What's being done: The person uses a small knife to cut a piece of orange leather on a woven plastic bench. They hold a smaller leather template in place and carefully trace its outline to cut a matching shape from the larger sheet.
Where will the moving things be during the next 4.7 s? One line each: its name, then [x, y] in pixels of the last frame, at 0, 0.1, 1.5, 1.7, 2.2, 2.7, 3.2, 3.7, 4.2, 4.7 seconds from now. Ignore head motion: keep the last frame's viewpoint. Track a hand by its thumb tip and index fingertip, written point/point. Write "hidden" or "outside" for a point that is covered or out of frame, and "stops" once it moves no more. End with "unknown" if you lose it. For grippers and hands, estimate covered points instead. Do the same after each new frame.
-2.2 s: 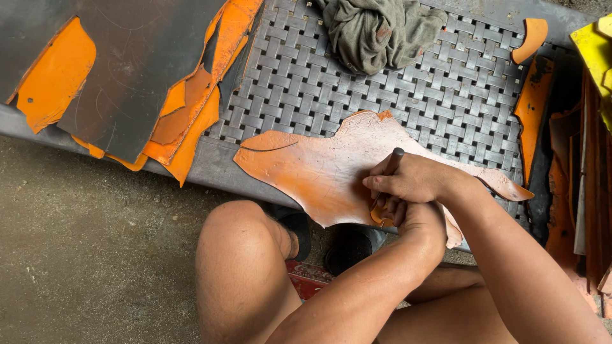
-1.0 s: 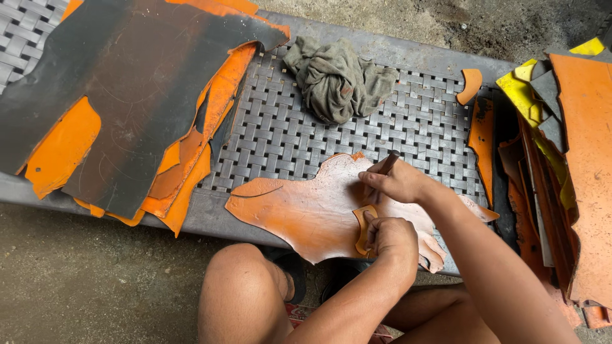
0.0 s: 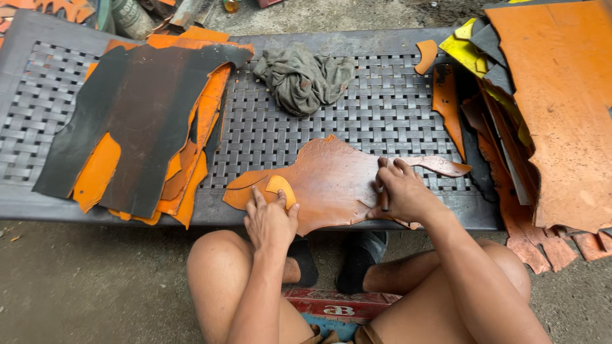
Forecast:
irregular orange leather sheet: [332, 186] [329, 188] [325, 179] [320, 178] [320, 179] [327, 178] [336, 185] [344, 197] stops
small curved orange leather template: [282, 188] [273, 189] [286, 164] [283, 163] [288, 178] [299, 189] [275, 194] [272, 194] [299, 185] [319, 184]
small wooden-handled knife: [384, 189] [384, 190] [412, 193] [403, 204] [409, 202] [372, 204] [406, 193] [416, 189] [394, 190] [372, 190]
left hand: [296, 207]/[281, 191] [287, 206]/[273, 192] [283, 194]/[267, 170] [284, 182]/[269, 167] [286, 197]/[276, 188] [287, 201]/[285, 194] [263, 203]/[261, 193] [254, 198]/[268, 195] [284, 189]/[281, 185] [300, 180]/[305, 176]
right hand: [369, 217]/[378, 182] [370, 223]/[380, 179] [387, 206]/[411, 192] [378, 213]/[405, 198] [381, 213]/[408, 204] [345, 220]/[367, 199] [385, 204]/[402, 194] [403, 196]/[417, 181] [376, 194]/[396, 169] [352, 195]/[370, 172]

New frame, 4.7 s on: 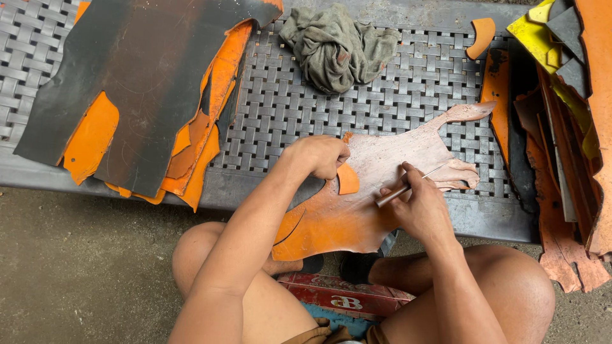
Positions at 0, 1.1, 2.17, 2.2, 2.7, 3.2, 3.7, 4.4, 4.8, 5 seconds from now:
small curved orange leather template: [346, 176] [334, 180] stops
small wooden-handled knife: [406, 188] [357, 197] stops
left hand: [325, 170]/[332, 166] [324, 200]/[330, 175] [326, 194]/[333, 175] [326, 194]/[334, 175] [328, 198]/[333, 175] [330, 208]/[333, 175] [331, 201]/[333, 175] [331, 202]/[331, 174] [330, 208]/[331, 174] [329, 207]/[331, 174]
right hand: [384, 193]/[405, 168] [344, 207]/[342, 189] [355, 202]/[346, 188] [354, 202]/[346, 188] [359, 204]/[346, 188] stops

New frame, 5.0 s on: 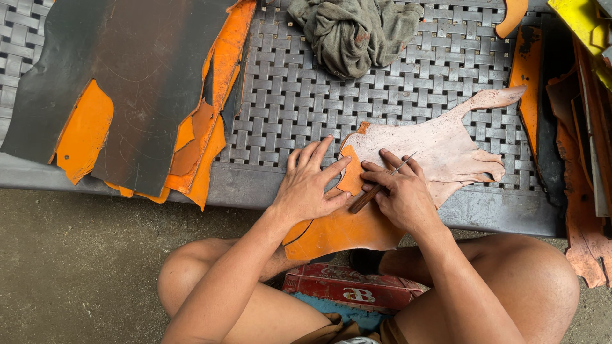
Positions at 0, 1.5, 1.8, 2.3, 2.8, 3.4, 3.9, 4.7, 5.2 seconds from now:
small wooden-handled knife: [378, 187] [380, 188] [381, 188] [381, 188] [381, 187] [399, 176] [378, 169] [374, 175] [373, 174]
left hand: [347, 198]/[349, 162] [358, 197]/[352, 162] [357, 197]/[351, 163] [356, 196]/[351, 164] [346, 189]/[351, 162] [347, 184]/[340, 184] [340, 185]/[349, 162] [354, 192]/[329, 153] [355, 191]/[325, 152]
right hand: [379, 195]/[363, 177] [378, 195]/[365, 176] [377, 195]/[365, 174] [377, 194]/[365, 175] [383, 196]/[368, 178] [386, 171]/[388, 170] [360, 168]/[362, 162] stops

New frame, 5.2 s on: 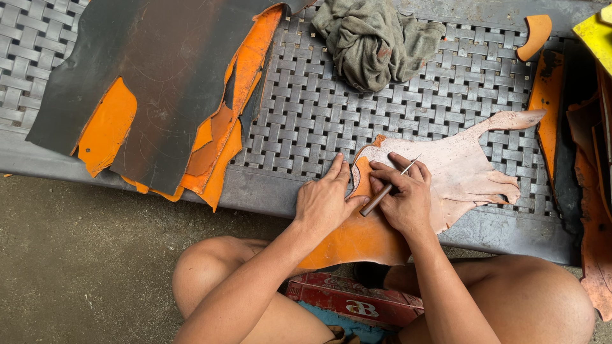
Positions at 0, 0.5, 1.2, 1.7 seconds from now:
small wooden-handled knife: [387, 188] [386, 188] [387, 188] [436, 175]
left hand: [368, 203]/[340, 163] [366, 202]/[340, 164] [365, 201]/[353, 163] [354, 188]/[359, 170]
right hand: [372, 183]/[373, 175] [370, 182]/[371, 175] [371, 181]/[372, 175] [424, 155]/[402, 157]

